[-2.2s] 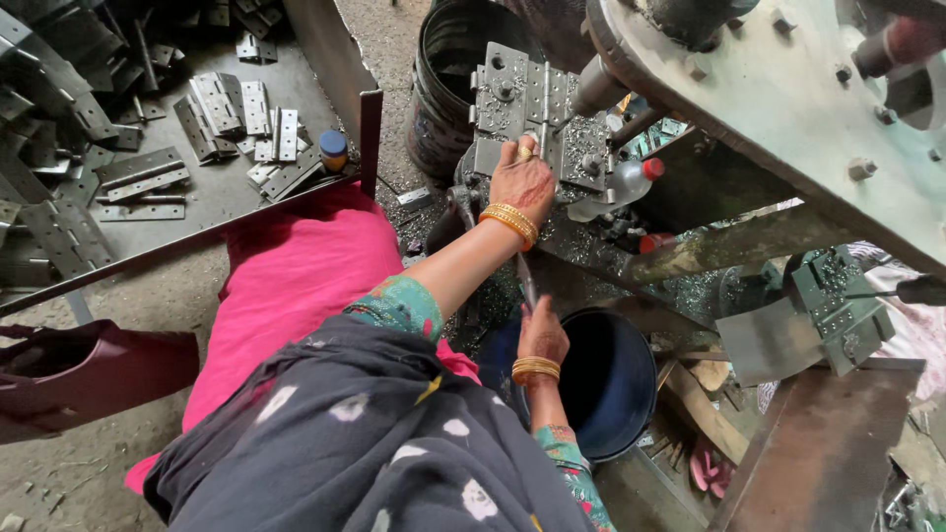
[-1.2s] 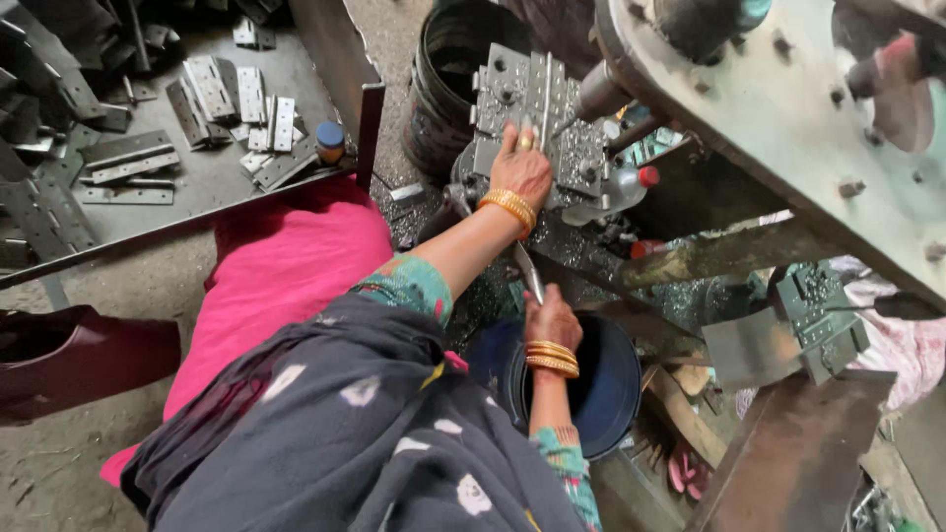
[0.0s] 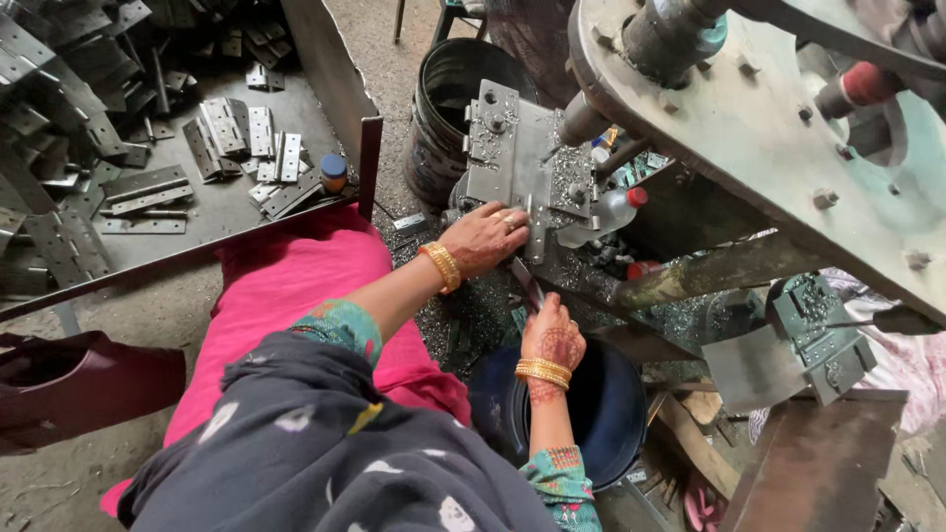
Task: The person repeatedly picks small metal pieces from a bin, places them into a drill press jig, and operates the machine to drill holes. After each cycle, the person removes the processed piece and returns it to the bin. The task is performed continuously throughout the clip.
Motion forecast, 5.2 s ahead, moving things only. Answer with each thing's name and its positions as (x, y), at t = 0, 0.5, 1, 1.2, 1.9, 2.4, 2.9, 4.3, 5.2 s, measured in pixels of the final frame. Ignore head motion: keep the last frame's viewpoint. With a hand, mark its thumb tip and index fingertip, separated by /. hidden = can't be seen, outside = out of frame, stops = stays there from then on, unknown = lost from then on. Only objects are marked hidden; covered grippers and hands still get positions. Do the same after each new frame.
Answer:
metal drill press lever: (526, 282) (532, 284) (510, 296) (529, 288) (526, 295) (518, 308) (539, 306) (526, 291) (511, 294)
steel butt hinge: (529, 226) (528, 200) (529, 163) (536, 158) (534, 145) (538, 136) (538, 136) (540, 120) (540, 91)
steel butt hinge: (281, 158) (281, 158) (281, 158) (281, 158) (281, 158) (281, 158) (259, 161) (531, 172) (534, 149)
left hand: (521, 240)/(529, 224) (517, 228)/(507, 226) (519, 186)/(508, 186) (521, 179)/(511, 185) (517, 180)/(513, 169) (393, 201)/(386, 199) (294, 172)/(261, 160) (521, 198)/(514, 193) (529, 182)/(526, 173)
right hand: (531, 315)/(550, 307) (533, 309)/(550, 303) (514, 318)/(533, 311) (519, 322)/(533, 324) (519, 326)/(534, 328) (526, 338)/(542, 338) (530, 337)/(545, 338) (519, 318)/(533, 325) (515, 315)/(532, 315)

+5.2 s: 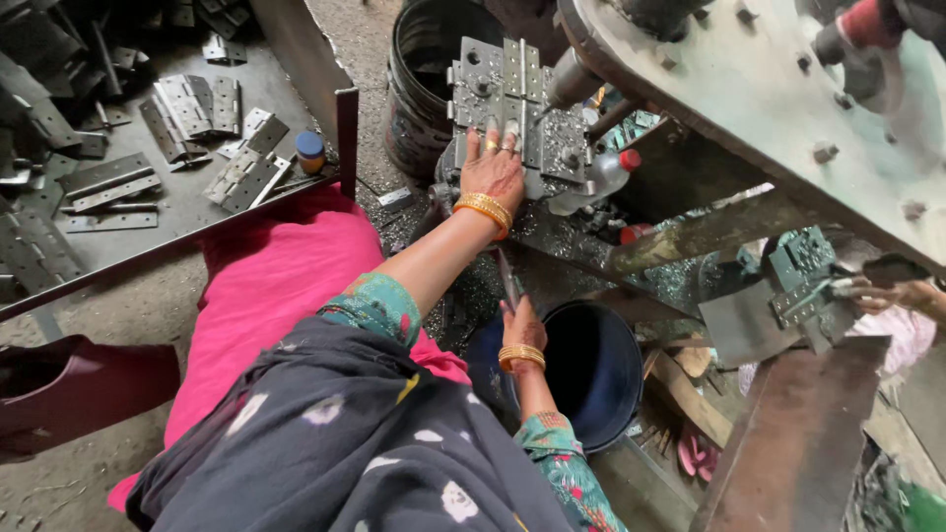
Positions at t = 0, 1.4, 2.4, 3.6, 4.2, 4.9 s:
metal drill press lever: (507, 279) (524, 272) (515, 268) (511, 287) (528, 291) (515, 286)
steel butt hinge: (522, 130) (535, 156) (520, 136) (521, 113) (512, 113) (512, 113)
steel butt hinge: (241, 182) (241, 182) (241, 182) (241, 182) (219, 216) (512, 166)
left hand: (518, 165)/(515, 156) (549, 168)/(542, 165) (517, 163)/(507, 161) (526, 148)/(517, 136) (256, 214)/(225, 197) (532, 195)/(524, 177)
right hand: (513, 300)/(529, 298) (523, 280)/(532, 297) (517, 288)/(525, 322) (516, 289)/(524, 313) (522, 304)/(537, 326) (504, 292)/(518, 309)

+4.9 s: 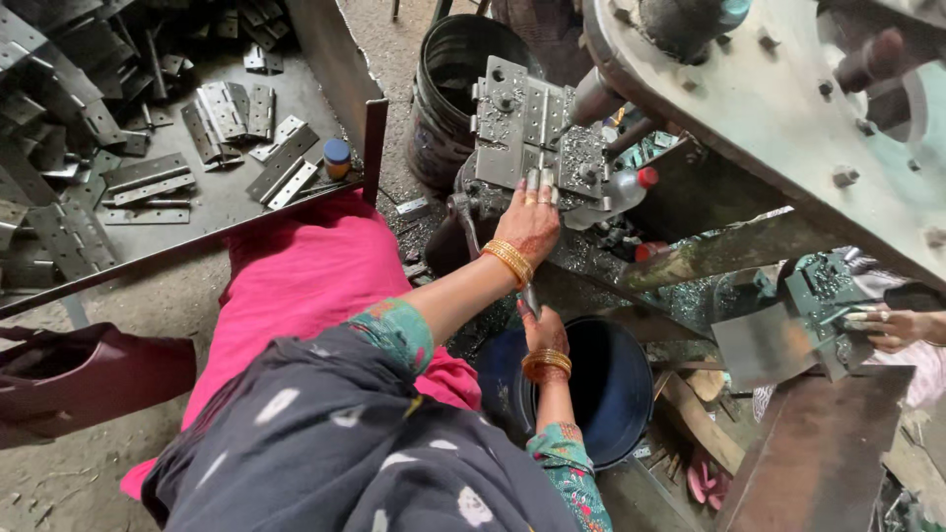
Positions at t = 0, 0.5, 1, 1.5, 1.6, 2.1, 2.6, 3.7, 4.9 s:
steel butt hinge: (544, 115) (556, 117) (559, 102) hidden hidden hidden hidden hidden hidden
steel butt hinge: (540, 174) (545, 173) (549, 157) (548, 136) (546, 136) (564, 113) (563, 160) (552, 151) (549, 125)
left hand: (555, 205)/(548, 186) (541, 198)/(531, 195) (541, 173)/(534, 158) (536, 179)/(532, 168) (538, 175)/(535, 163) (548, 157)/(547, 143) (577, 180)/(571, 179) (544, 172)/(536, 167) (536, 158)/(531, 142)
right hand: (518, 298)/(530, 318) (514, 302)/(523, 319) (525, 304)/(534, 322) (523, 298)/(532, 311) (521, 301)/(532, 319) (526, 301)/(535, 321) (554, 277)/(544, 307) (521, 299)/(531, 314) (520, 301)/(532, 320)

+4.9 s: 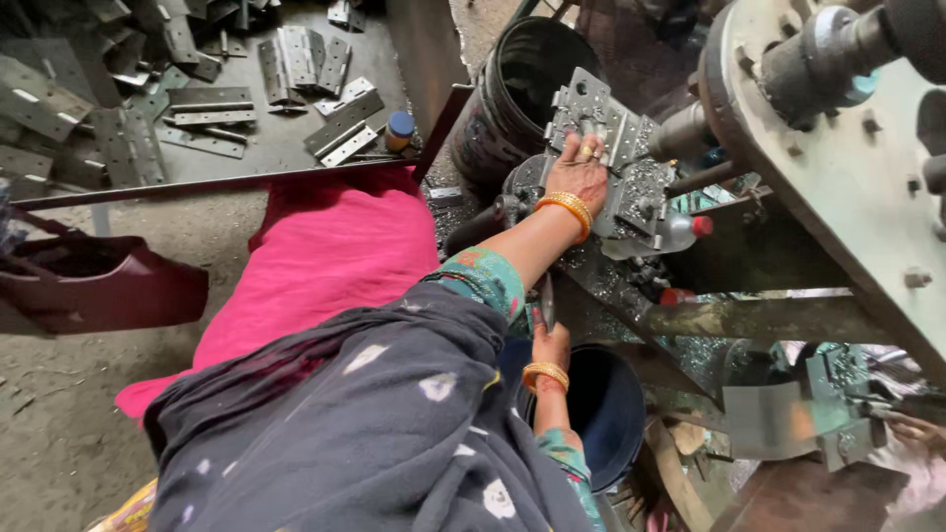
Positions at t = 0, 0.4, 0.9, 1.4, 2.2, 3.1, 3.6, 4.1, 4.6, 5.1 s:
metal drill press lever: (545, 299) (550, 308) (549, 299) (559, 292) (558, 296) (566, 298) (569, 285) (576, 287) (556, 295) (554, 303)
steel butt hinge: (616, 142) (625, 141) (625, 141) (625, 141) (639, 126) hidden hidden hidden hidden hidden
steel butt hinge: (343, 140) (347, 143) (394, 136) (632, 186) (622, 180) (628, 154) (607, 193) (613, 185) (616, 174) (623, 171)
left hand: (595, 171)/(593, 155) (375, 149)/(366, 135) (399, 148)/(405, 136) (603, 199)/(608, 196) (590, 201)/(581, 199) (598, 184)/(597, 165) (578, 218)/(585, 195) (601, 208)/(593, 198) (592, 205)/(582, 206) (603, 189)/(595, 187)
right hand: (537, 306)/(542, 328) (544, 320)/(548, 341) (541, 314)/(552, 326) (548, 307)/(553, 324) (547, 308)/(555, 322) (546, 311)/(553, 329) (566, 308)/(577, 316) (566, 294)/(579, 310) (544, 302)/(552, 319) (546, 307)/(554, 318)

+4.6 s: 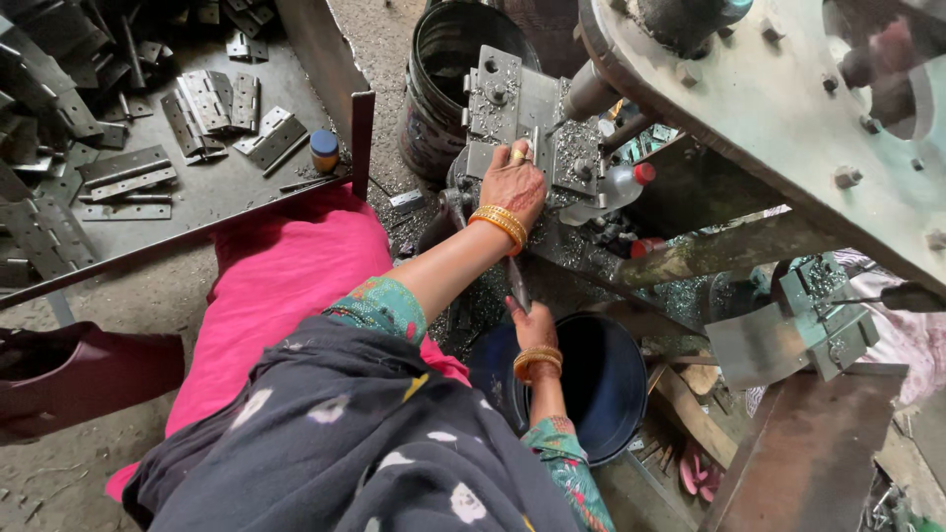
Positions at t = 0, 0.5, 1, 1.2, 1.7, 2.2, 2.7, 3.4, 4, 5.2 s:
metal drill press lever: (517, 282) (518, 291) (524, 279) (510, 290) (537, 303) (537, 310) (562, 264) (562, 264) (562, 264) (508, 288)
steel butt hinge: (532, 151) (539, 146) (533, 124) (527, 109) (534, 127) (534, 127) (534, 127) (534, 127) (534, 127) (532, 97)
steel butt hinge: (245, 100) (245, 100) (245, 100) (245, 100) (245, 100) (244, 140) (398, 246) (467, 286) (471, 266) (521, 158)
left hand: (525, 185)/(517, 189) (532, 167)/(525, 166) (521, 156)/(518, 139) (522, 140)/(516, 121) (298, 173)/(284, 167) (261, 150)/(249, 144) (389, 232)/(398, 206) (468, 262)/(468, 231) (461, 245)/(457, 236) (522, 189)/(512, 179)
right hand: (509, 292)/(523, 306) (513, 296)/(525, 304) (516, 297)/(530, 311) (514, 298)/(528, 309) (530, 324)/(544, 337) (532, 321)/(543, 330) (471, 275)/(475, 261) (485, 285)/(468, 276) (491, 269)/(480, 262) (503, 301)/(514, 319)

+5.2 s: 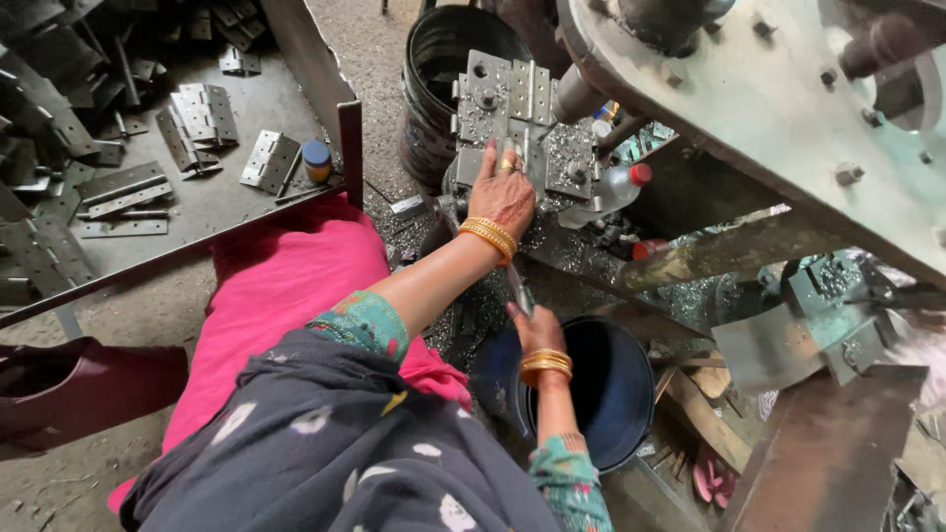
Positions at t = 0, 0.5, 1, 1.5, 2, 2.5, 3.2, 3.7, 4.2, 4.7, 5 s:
metal drill press lever: (519, 287) (527, 276) (522, 286) (525, 284) (529, 268) (537, 282) (528, 277) stops
steel butt hinge: (523, 157) (535, 145) (537, 130) (534, 130) (528, 151) (541, 169) (537, 154) (525, 153) (534, 131) (541, 111) (532, 108)
left hand: (528, 186)/(517, 176) (530, 172)/(521, 161) (532, 159)/(528, 139) (530, 157)/(529, 136) (520, 184)/(519, 161) (547, 178)/(536, 178) (527, 179)/(516, 182) (525, 175)/(518, 172) (526, 154)/(519, 146) (531, 145)/(527, 128) (529, 137)/(521, 119)
right hand: (515, 299)/(526, 317) (518, 297)/(527, 316) (524, 289)/(534, 303) (519, 298)/(531, 315) (549, 275)/(564, 273) (568, 269)/(570, 275) (522, 282)/(537, 299) (521, 292)/(530, 312) stops

